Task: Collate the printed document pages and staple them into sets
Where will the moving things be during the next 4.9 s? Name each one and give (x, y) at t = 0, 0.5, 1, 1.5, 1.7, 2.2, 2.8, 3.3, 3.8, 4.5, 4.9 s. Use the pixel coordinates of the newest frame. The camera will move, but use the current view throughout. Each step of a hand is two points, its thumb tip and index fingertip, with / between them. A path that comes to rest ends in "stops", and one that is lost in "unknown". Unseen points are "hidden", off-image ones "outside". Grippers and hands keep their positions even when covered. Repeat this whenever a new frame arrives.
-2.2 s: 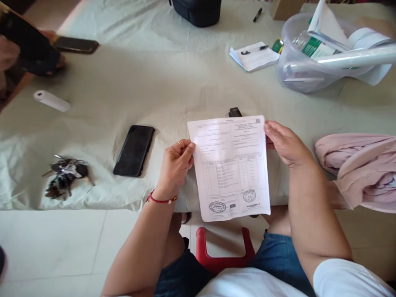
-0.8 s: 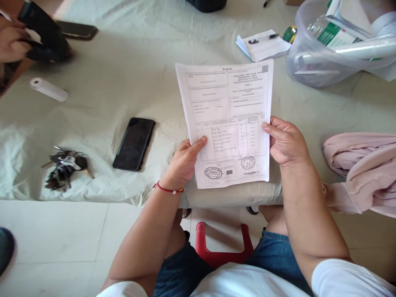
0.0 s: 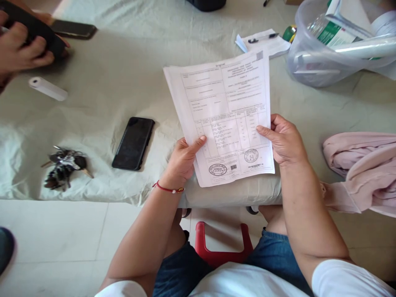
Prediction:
stack of printed pages: (223, 120) (234, 114) (254, 111) (249, 112) (235, 121) (230, 131) (249, 119) (249, 119) (248, 119) (235, 126) (230, 130)
left hand: (209, 134)/(210, 133) (201, 131)/(201, 135) (205, 133)/(204, 135) (207, 137)/(205, 134) (208, 136)/(203, 133) (209, 135)/(204, 134) (200, 134)/(200, 137) (202, 135)/(199, 136) (197, 129)/(198, 135) (195, 129)/(195, 132) (193, 126)/(194, 134)
right hand: (253, 126)/(259, 122) (267, 118)/(270, 117) (299, 109)/(303, 107) (282, 115)/(288, 112) (265, 125)/(274, 120) (258, 132)/(260, 128) (285, 118)/(291, 113) (291, 120)/(301, 114) (288, 122)/(295, 115) (269, 128)/(275, 120) (258, 133)/(260, 127)

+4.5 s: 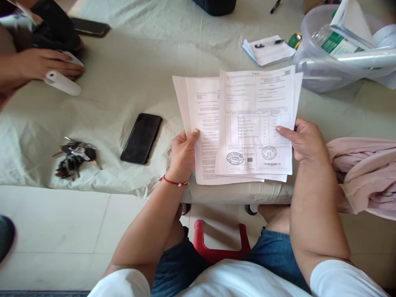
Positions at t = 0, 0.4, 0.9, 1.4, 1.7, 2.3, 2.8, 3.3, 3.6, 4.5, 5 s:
stack of printed pages: (239, 126) (234, 129) (238, 126) (252, 123) (249, 123) (235, 131) (239, 127) (238, 127) stops
right hand: (272, 129)/(278, 122) (261, 134)/(264, 128) (268, 130)/(273, 123) (289, 125)/(296, 116) (285, 125)/(291, 117) (255, 136)/(260, 129) (261, 130)/(266, 123) (261, 130)/(265, 122) (262, 130)/(266, 122) (260, 128)/(265, 122) (260, 125)/(268, 123)

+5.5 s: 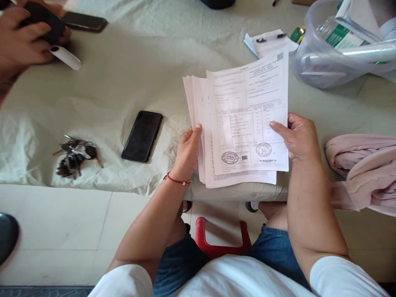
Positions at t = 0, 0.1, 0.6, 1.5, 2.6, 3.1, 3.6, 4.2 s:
stack of printed pages: (239, 121) (238, 121) (230, 126) (226, 123) (250, 93) (257, 74) (244, 107) (247, 106)
left hand: (204, 121)/(208, 129) (206, 122)/(209, 128) (202, 120)/(207, 127) (204, 121)/(205, 123) (225, 147)/(217, 125) (222, 136)/(219, 128) (215, 120)/(214, 133) (204, 113)/(214, 122)
right hand: (265, 123)/(271, 120) (263, 123)/(269, 120) (266, 121)/(271, 124) (251, 132)/(248, 131) unknown

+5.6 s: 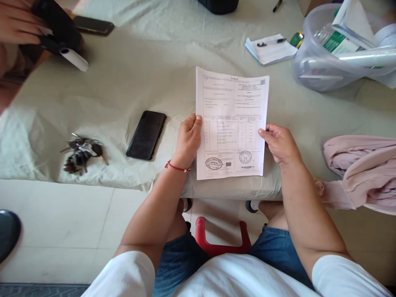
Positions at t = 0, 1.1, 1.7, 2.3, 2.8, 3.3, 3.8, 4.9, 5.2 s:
stack of printed pages: (231, 125) (234, 127) (236, 132) (238, 142) (241, 143) (244, 149) (255, 177) (252, 177) (252, 177)
left hand: (205, 110)/(205, 124) (206, 113)/(206, 123) (206, 118)/(204, 125) (205, 118)/(205, 128) (207, 120)/(205, 132) (219, 120)/(215, 135) (237, 144)/(231, 157) stops
right hand: (254, 130)/(255, 133) (258, 131)/(261, 133) (260, 135)/(262, 137) (264, 141)/(267, 144) (265, 141)/(267, 142) (276, 135)/(276, 135) (256, 130)/(245, 128) (250, 131)/(239, 129) (250, 132)/(240, 133)

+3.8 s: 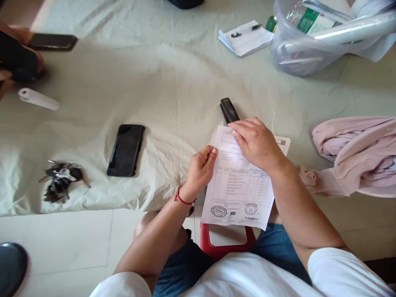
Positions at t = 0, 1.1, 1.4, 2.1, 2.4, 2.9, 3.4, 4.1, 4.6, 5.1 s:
stack of printed pages: (243, 178) (239, 179) (239, 179) (237, 184) stops
right hand: (236, 129)/(227, 128) (231, 131)/(220, 130) (230, 132)/(222, 134) (222, 135)/(216, 138) (220, 136)/(216, 137) (219, 137)/(209, 139) (216, 139)/(211, 142) (217, 140)/(215, 141) (221, 137)/(220, 142) (222, 135)/(220, 138)

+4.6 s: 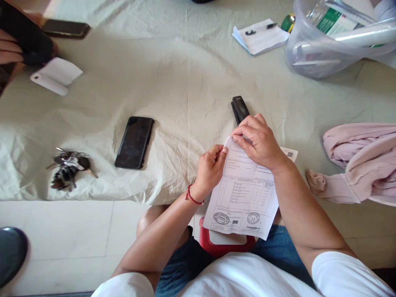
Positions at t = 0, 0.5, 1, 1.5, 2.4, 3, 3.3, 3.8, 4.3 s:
stack of printed pages: (247, 186) (247, 186) (243, 181) (242, 182) (245, 184) (245, 190) stops
black stapler: (241, 111) (241, 111) (241, 111) (241, 111) (241, 111) (241, 113) (238, 120) (235, 122) (232, 125)
left hand: (228, 147)/(229, 155) (227, 148)/(227, 156) (219, 142)/(222, 151) (221, 144)/(224, 152) (223, 150)/(225, 158) (220, 155)/(223, 163) (219, 156)/(221, 164) stops
right hand: (233, 135)/(231, 139) (234, 133)/(231, 136) (234, 135)/(226, 131) (233, 133)/(230, 141) (237, 133)/(238, 142) (251, 123)/(241, 114) (242, 129)/(232, 121) (240, 135)/(228, 128) (240, 133)/(230, 131)

